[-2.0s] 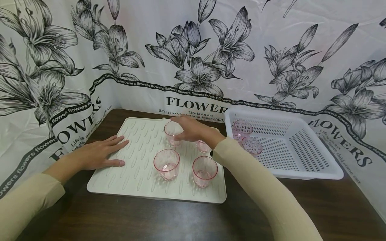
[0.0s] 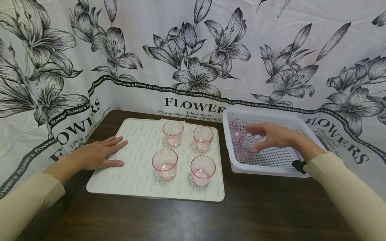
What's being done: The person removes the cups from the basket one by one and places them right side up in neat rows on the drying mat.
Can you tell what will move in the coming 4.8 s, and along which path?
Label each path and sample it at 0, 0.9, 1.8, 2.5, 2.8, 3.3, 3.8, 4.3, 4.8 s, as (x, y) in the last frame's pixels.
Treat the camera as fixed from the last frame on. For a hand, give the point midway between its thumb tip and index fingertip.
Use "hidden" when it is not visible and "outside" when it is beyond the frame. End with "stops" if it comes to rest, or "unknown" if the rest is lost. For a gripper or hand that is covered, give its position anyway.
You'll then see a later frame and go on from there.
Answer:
pink transparent cup: (247, 149) (248, 146) (248, 135) (230, 120) (215, 117) (187, 121) (159, 129) (142, 141) (133, 156)
right hand: (246, 140) (245, 143) (245, 133) (228, 113) (213, 111) (183, 115) (152, 124) (134, 137) (125, 151)

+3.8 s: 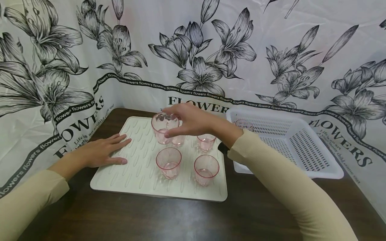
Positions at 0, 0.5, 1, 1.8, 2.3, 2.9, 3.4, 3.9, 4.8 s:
pink transparent cup: (165, 128) (147, 140) (137, 154) (139, 157) stops
right hand: (158, 123) (140, 135) (130, 149) (131, 146) (163, 118) (223, 110) (240, 120) (242, 125) (243, 123)

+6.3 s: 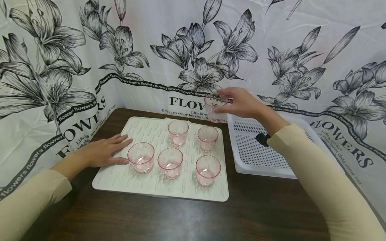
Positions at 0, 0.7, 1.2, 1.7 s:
pink transparent cup: (217, 108) (174, 111) (157, 117) (151, 123)
right hand: (212, 100) (169, 105) (153, 113) (147, 119)

